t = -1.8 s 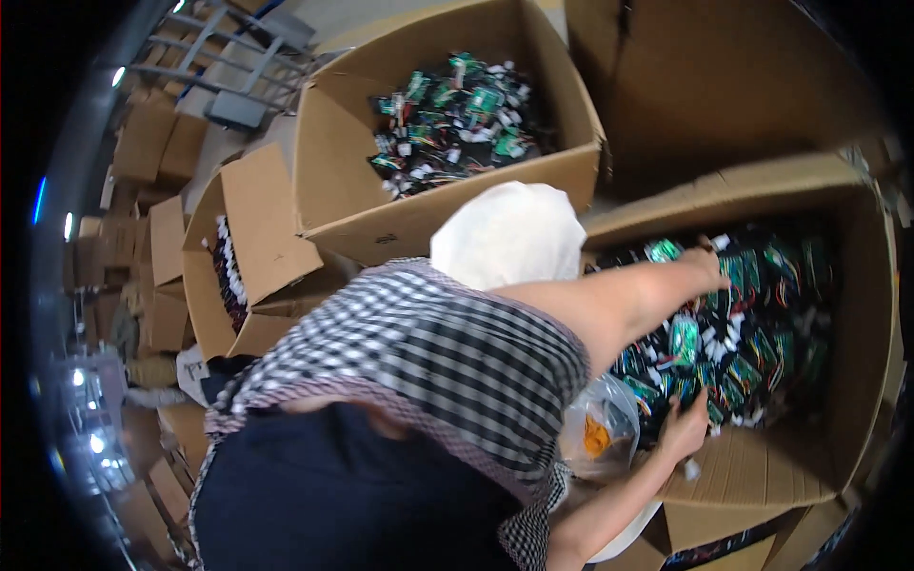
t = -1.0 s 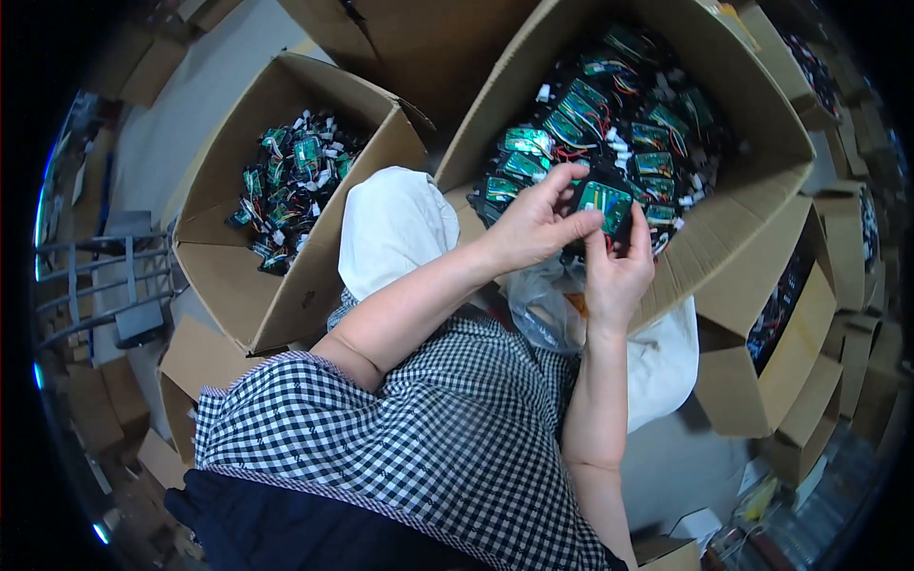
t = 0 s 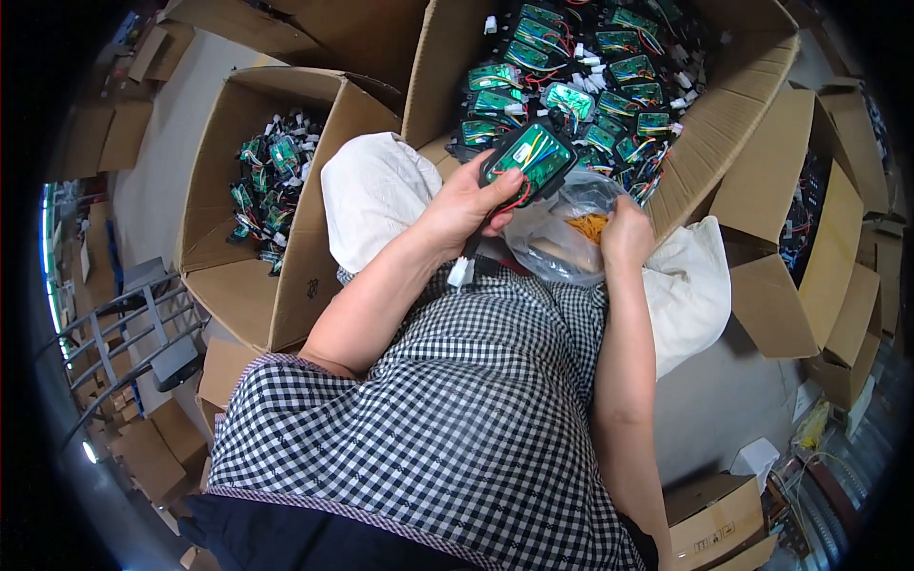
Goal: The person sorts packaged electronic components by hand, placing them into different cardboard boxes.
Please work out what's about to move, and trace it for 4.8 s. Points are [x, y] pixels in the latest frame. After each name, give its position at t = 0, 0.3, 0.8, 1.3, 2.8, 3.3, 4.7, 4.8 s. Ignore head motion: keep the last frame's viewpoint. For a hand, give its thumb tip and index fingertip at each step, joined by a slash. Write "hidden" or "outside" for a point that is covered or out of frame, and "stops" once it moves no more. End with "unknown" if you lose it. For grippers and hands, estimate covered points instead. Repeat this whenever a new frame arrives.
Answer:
wired display module with green circuit board: [530, 161] [562, 185] [534, 163] [544, 246] hidden hidden hidden hidden
wired display module with green circuit board: hidden hidden hidden hidden [603, 42] [570, 132] [514, 187] [526, 187]
left hand: [519, 170]/[520, 168] [533, 187]/[551, 187] [493, 171]/[550, 185] [528, 278]/[534, 254] [513, 39]/[494, 47] [523, 104]/[537, 97] [512, 194]/[519, 189] [520, 197]/[526, 189]
right hand: [618, 213]/[622, 208] [611, 210]/[611, 207] [592, 267]/[582, 252] [558, 226]/[571, 174] [620, 72]/[616, 57] [582, 154]/[604, 108] [602, 225]/[606, 222] [601, 223]/[604, 220]

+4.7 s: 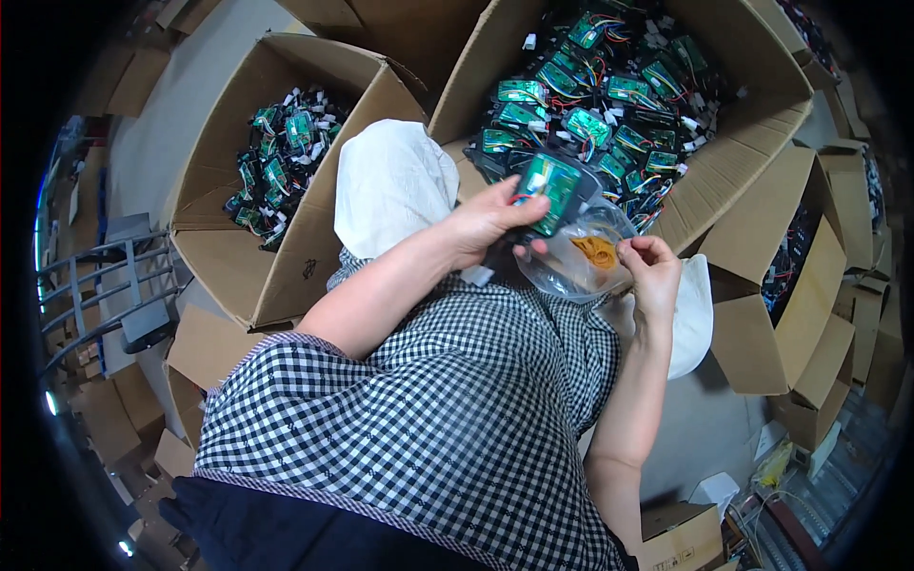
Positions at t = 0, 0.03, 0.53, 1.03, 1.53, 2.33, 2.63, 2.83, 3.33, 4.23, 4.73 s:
wired display module with green circuit board: [551, 193] [562, 195] [559, 166] [581, 295] [425, 167] hidden hidden hidden hidden hidden hidden
wired display module with green circuit board: hidden hidden hidden hidden hidden [661, 111] [699, 146] [643, 184] [625, 186] [569, 194] [573, 220]
left hand: [550, 199]/[553, 196] [557, 203]/[560, 197] [544, 166]/[568, 167] [568, 303]/[591, 276] [416, 186]/[403, 155] [524, 100]/[507, 77] [507, 99]/[518, 84] [544, 169]/[569, 159] [575, 172]/[572, 132] [552, 212]/[558, 196] [532, 228]/[588, 218]
right hand: [622, 245]/[626, 243] [623, 243]/[626, 241] [580, 276]/[573, 268] [603, 208]/[588, 187] [685, 199]/[691, 184] [671, 129]/[670, 124] [705, 158]/[715, 145] [661, 200]/[672, 163] [637, 201]/[656, 177] [617, 225]/[622, 222] [632, 269]/[645, 257]

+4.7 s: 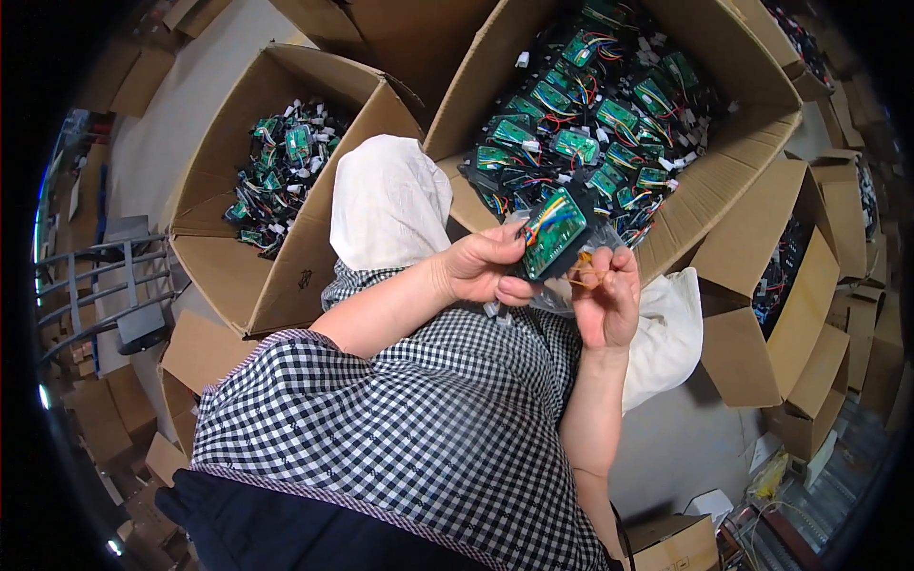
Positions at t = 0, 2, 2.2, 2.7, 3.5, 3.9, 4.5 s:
wired display module with green circuit board: [554, 234] [272, 131] hidden hidden hidden hidden hidden
wired display module with green circuit board: [576, 146] [576, 146] [576, 146] [586, 148] [614, 197] [637, 222] [505, 206]
left hand: [517, 241]/[569, 232] [283, 146]/[263, 116] [481, 121]/[480, 112] [497, 138]/[480, 147] [446, 156]/[465, 157] [474, 230]/[485, 210] [484, 213]/[495, 182]
right hand: [609, 278]/[621, 267] [647, 199]/[647, 191] [594, 159]/[604, 144] [580, 163]/[578, 152] [621, 192]/[648, 181] [641, 225]/[658, 212] [522, 227]/[533, 211]

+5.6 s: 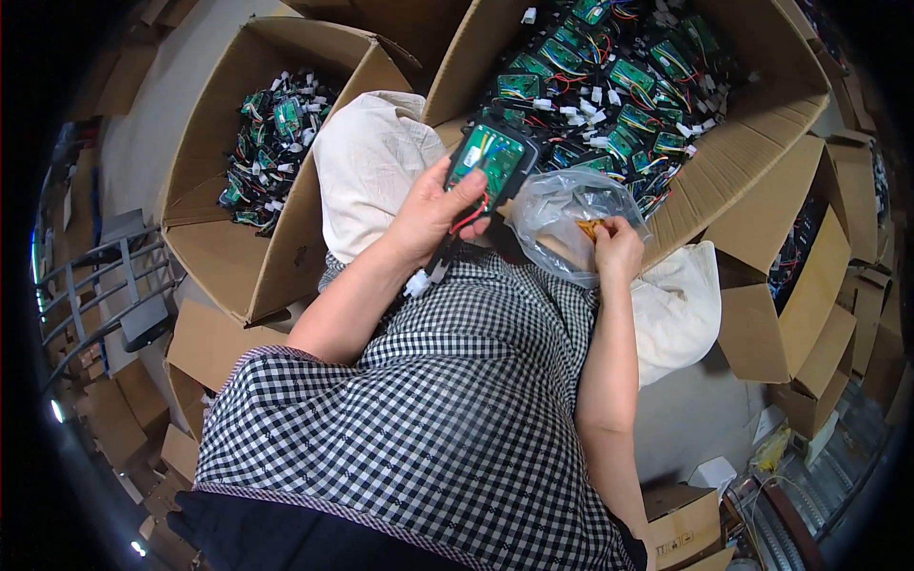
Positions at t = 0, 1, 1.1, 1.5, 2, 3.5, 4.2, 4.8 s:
wired display module with green circuit board: [490, 161] [522, 192] [537, 217] [473, 202] [210, 103] hidden hidden hidden
wired display module with green circuit board: hidden hidden hidden hidden [615, 124] [674, 167] [588, 127] [555, 133]
left hand: [480, 175]/[486, 168] [509, 209]/[521, 179] [515, 250]/[521, 212] [469, 226]/[486, 214] [274, 124]/[255, 90] [488, 129]/[487, 132] [525, 154]/[514, 150] [549, 160]/[567, 148]
right hand: [604, 228]/[610, 225] [620, 319]/[610, 244] [560, 281]/[575, 191] [562, 247]/[571, 173] [609, 130]/[614, 122] [681, 187]/[675, 171] [600, 154]/[615, 140] [553, 176]/[583, 156]

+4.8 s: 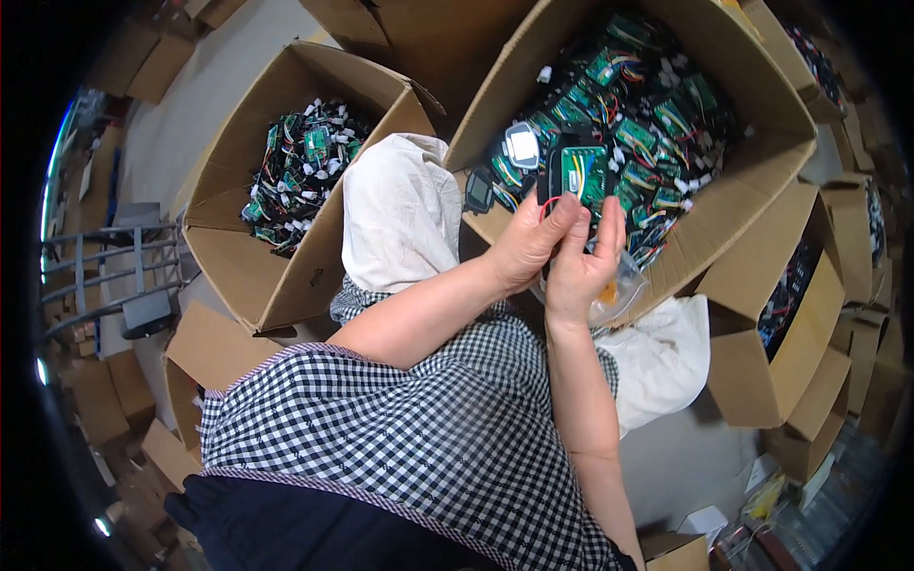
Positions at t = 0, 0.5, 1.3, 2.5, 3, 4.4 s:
wired display module with green circuit board: [581, 174] [510, 184] [579, 269] [476, 270] [268, 167] hidden
left hand: [575, 198]/[591, 189] [513, 194]/[525, 191] [569, 285]/[584, 257] [466, 308]/[501, 289] [292, 173]/[274, 150] [554, 199]/[543, 167]
right hand: [575, 215]/[604, 198] [611, 265]/[614, 261] [592, 273]/[594, 268] [598, 281]/[598, 238] [655, 238]/[655, 226] [547, 221]/[595, 186]

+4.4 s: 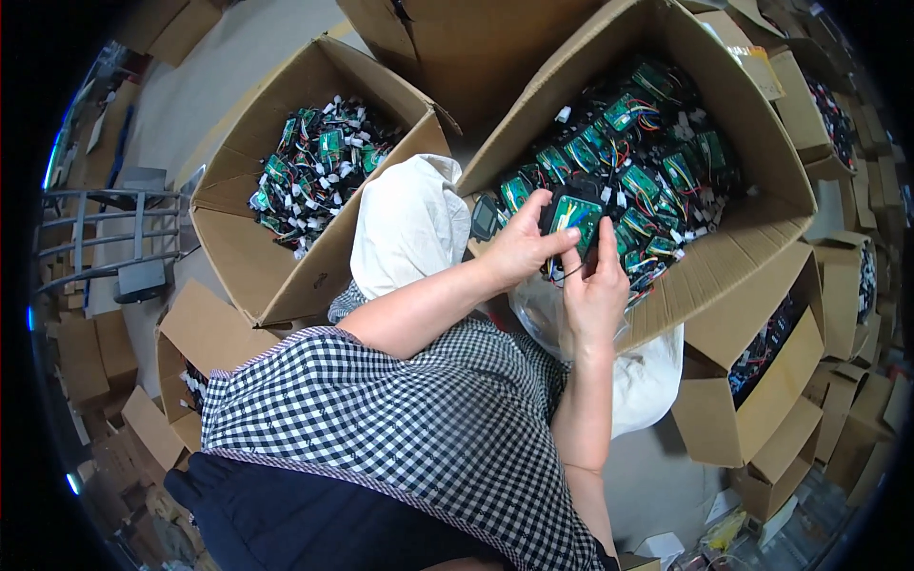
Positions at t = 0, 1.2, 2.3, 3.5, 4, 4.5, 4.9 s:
wired display module with green circuit board: [574, 223] [527, 267] [524, 312] [426, 209] hidden hidden hidden
wired display module with black-framed screen: [486, 217] [486, 217] [486, 217] [486, 217] [494, 218] [505, 220] [518, 221]
wired display module with black-framed screen: [537, 233] [537, 233] [537, 233] [537, 233] [539, 257] [578, 255] [579, 227]
left hand: [577, 230]/[568, 203] [516, 274]/[522, 269] [510, 348]/[528, 328] [398, 225]/[402, 215] [488, 233]/[485, 223] [502, 247]/[497, 237] [517, 210]/[518, 199]
right hand: [567, 246]/[607, 223] [591, 314]/[594, 317] [528, 320]/[545, 279] [646, 240]/[629, 242] [529, 265]/[541, 243] [561, 267]/[576, 253] [574, 237]/[581, 221]

